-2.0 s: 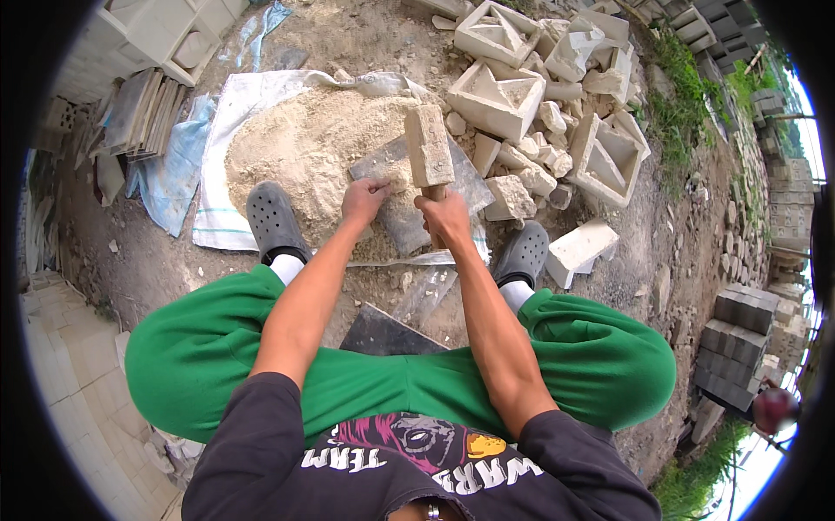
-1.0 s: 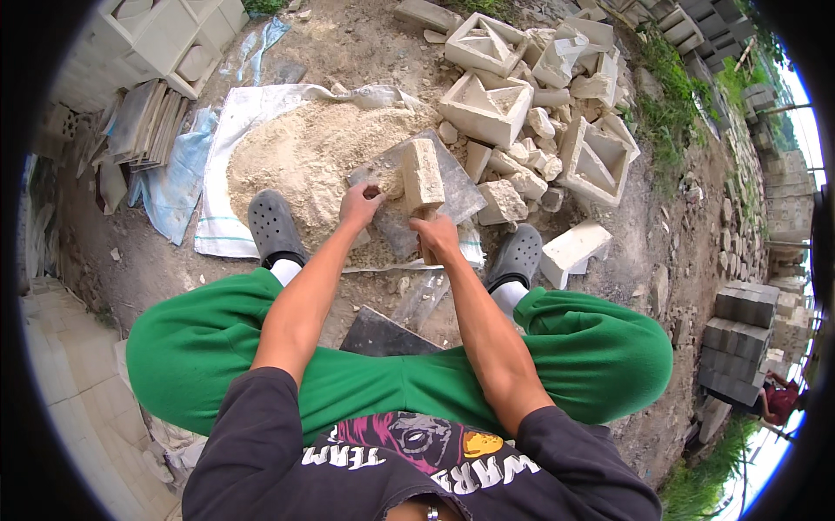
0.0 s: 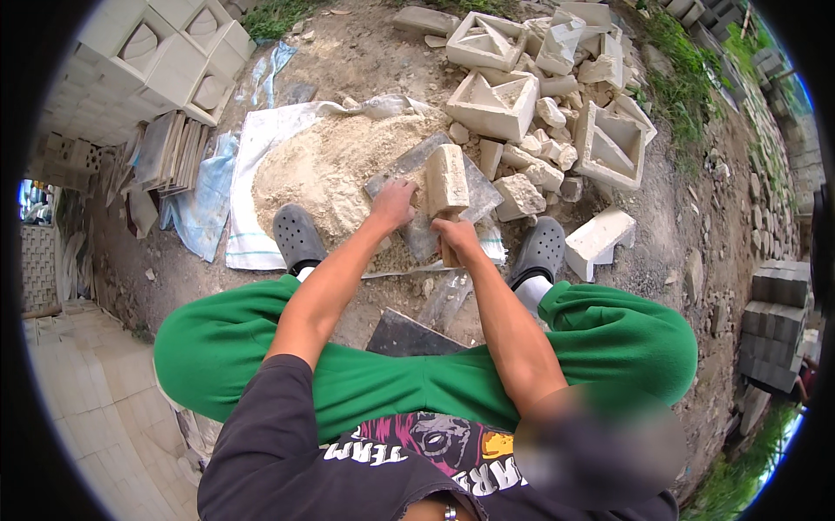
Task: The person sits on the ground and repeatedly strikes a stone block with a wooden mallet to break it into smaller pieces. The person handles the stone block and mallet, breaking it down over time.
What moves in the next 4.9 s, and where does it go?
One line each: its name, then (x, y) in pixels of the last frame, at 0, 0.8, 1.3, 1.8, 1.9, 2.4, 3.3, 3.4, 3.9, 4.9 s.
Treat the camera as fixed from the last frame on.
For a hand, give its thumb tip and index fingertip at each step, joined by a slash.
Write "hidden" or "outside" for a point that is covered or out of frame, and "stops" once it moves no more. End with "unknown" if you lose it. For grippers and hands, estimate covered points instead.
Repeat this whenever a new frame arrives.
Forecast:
wooden mallet: (446, 181) (437, 178) (432, 176) (425, 179) (425, 170) (420, 174) (425, 175) (427, 162) (422, 168) (423, 177)
left hand: (411, 205)/(414, 189) (403, 194)/(407, 186) (407, 195)/(405, 189) (406, 194)/(402, 189) (404, 194)/(400, 190) (405, 191)/(396, 187) (397, 188)/(396, 187) (391, 188)/(392, 187) (405, 204)/(394, 197) (375, 194)/(368, 181)

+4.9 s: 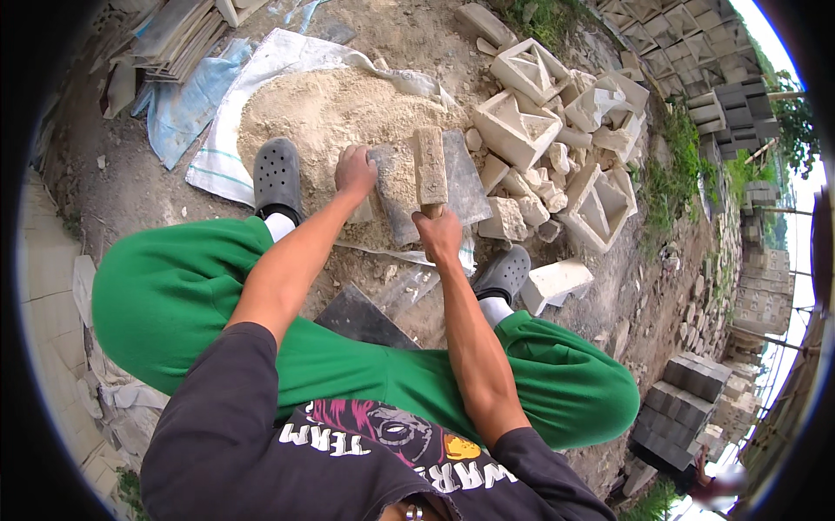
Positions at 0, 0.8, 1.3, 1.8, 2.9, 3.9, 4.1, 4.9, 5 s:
wooden mallet: (431, 167) (457, 186) (457, 186) (454, 184) (426, 161) (407, 171) (398, 173) (433, 163) (434, 173)
left hand: (373, 163)/(370, 147) (388, 138)/(386, 140) (392, 134)/(393, 132) (407, 176)/(416, 173) (383, 176)/(386, 168) (373, 191)/(373, 181) (366, 190)/(370, 184) (366, 180)/(371, 184) (373, 180)/(373, 182)
right hand: (418, 214)/(430, 218) (433, 225)/(437, 230) (432, 226)/(435, 231) (434, 226)/(437, 232) (414, 210)/(422, 218) (404, 221)/(413, 229) (403, 223)/(415, 228) (415, 208)/(424, 210) (420, 214)/(430, 221)

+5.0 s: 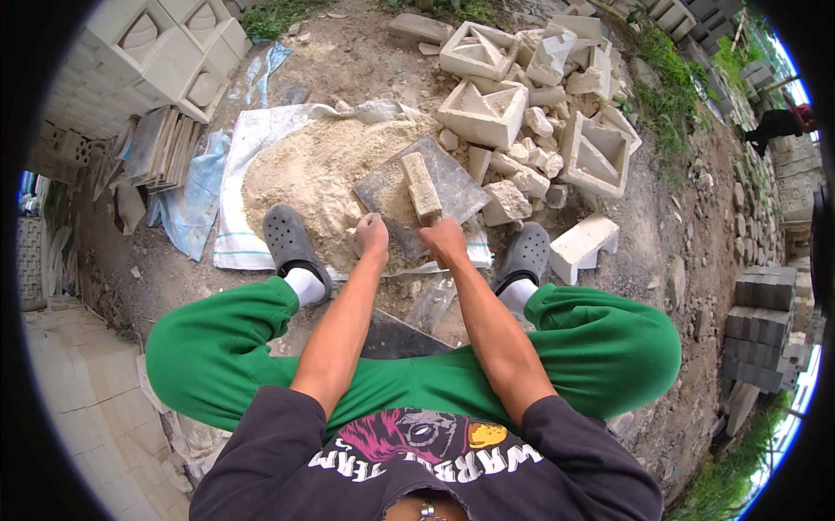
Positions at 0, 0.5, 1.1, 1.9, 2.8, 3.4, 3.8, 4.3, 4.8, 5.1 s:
wooden mallet: (421, 186) (423, 189) (406, 188) (478, 159) (434, 180) (439, 167) (482, 184) (450, 193) (465, 189) (447, 200)
grey square tile: (421, 194) (421, 194) (421, 194) (418, 199) (364, 159) (367, 157) (417, 200) stops
left hand: (374, 214)/(377, 215) (387, 218)/(378, 217) (384, 225)/(378, 222) (403, 225)/(407, 246) (356, 178)/(362, 192) (361, 173)/(363, 190) (414, 223)/(418, 244) (357, 217)/(338, 206) (365, 217)/(347, 213) (367, 207)/(355, 203)
right hand: (422, 228)/(435, 232) (426, 232)/(437, 236) (417, 235)/(433, 235) (464, 205)/(469, 216) (424, 227)/(429, 226) (427, 216)/(432, 219) (460, 223)/(462, 230) (440, 234)/(448, 238) (442, 226)/(447, 234) (433, 241)/(441, 242)

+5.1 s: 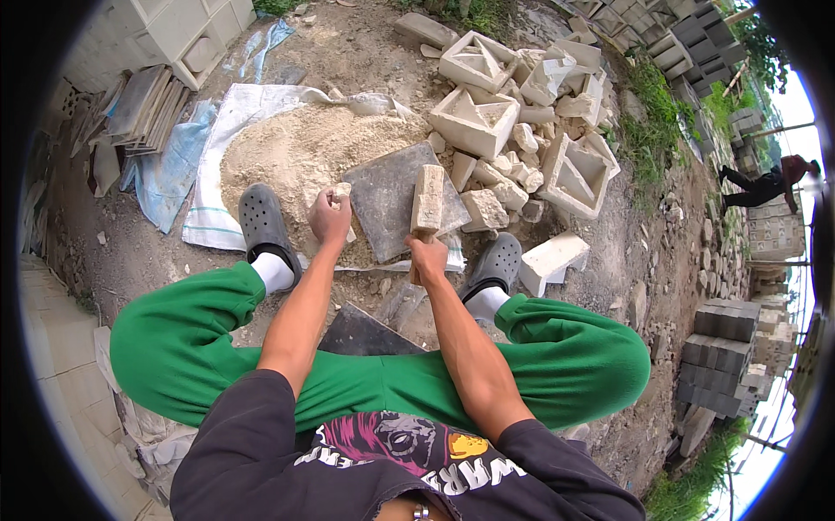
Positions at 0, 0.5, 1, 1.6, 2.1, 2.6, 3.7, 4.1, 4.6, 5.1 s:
wooden mallet: (428, 199) (424, 196) (416, 194) (414, 194) (417, 176) (427, 149) (418, 142) (417, 180) (403, 184) (407, 166)
small pale stone chunk: (341, 191) (390, 204) (391, 204) (386, 204) stops
left hand: (347, 196)/(335, 191) (391, 211)/(384, 200) (391, 207)/(387, 201) (384, 206)/(382, 201) (381, 207)/(377, 207) stops
right hand: (408, 238)/(415, 241) (411, 238)/(416, 241) (405, 235)/(414, 240) (411, 236)/(417, 241) (402, 226)/(409, 233) (403, 201)/(411, 205) (402, 198)/(411, 202) (404, 229)/(410, 231) (395, 233)/(406, 238) (395, 220)/(406, 219)

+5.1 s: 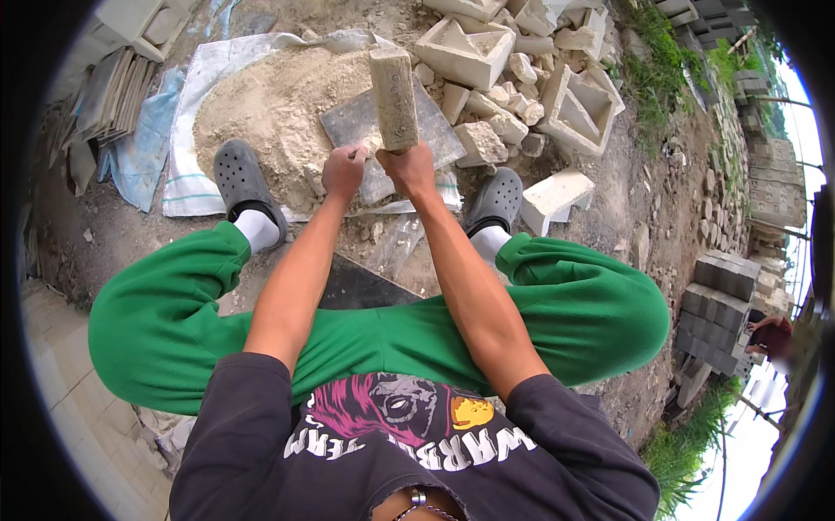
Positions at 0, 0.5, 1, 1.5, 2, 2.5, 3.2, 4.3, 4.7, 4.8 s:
wooden mallet: (394, 100) (404, 63) (388, 75) (389, 96) (391, 121) (391, 127) (388, 110) (395, 124) (398, 98) (386, 121)
right hand: (384, 159)/(395, 157) (385, 131)/(396, 129) (383, 141)/(395, 147) (391, 154)/(400, 157) (389, 175)/(399, 181) (391, 177)/(403, 182) (391, 167)/(400, 174) (389, 179)/(403, 184) (386, 156)/(392, 161) (386, 170)/(397, 176)

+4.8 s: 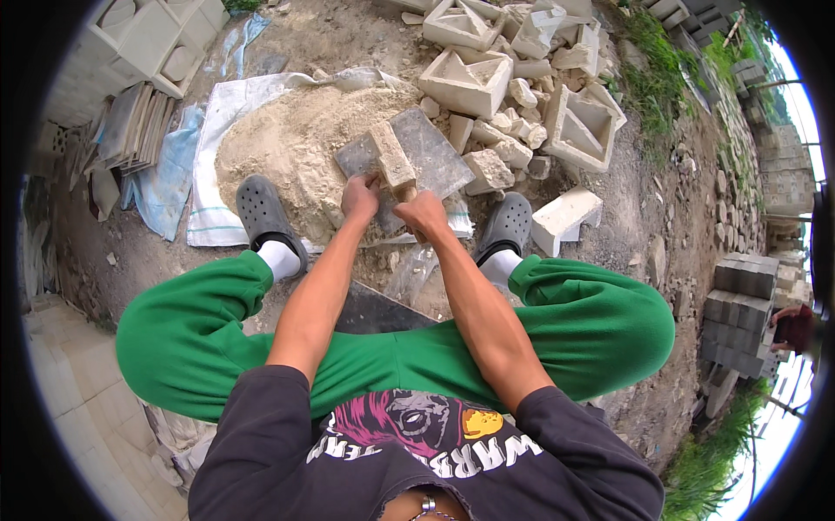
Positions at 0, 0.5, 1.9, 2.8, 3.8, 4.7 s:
wooden mallet: (391, 156) (394, 143) (400, 147) (401, 131) (412, 156) (412, 155)
small pale stone chunk: (380, 178) (378, 179) (376, 180) (379, 182) (361, 122) (364, 110)
left hand: (377, 182)/(374, 175) (377, 178)/(376, 172) (375, 181)/(370, 180) (377, 181)/(372, 182) (349, 119)/(367, 127) (348, 109)/(369, 116)

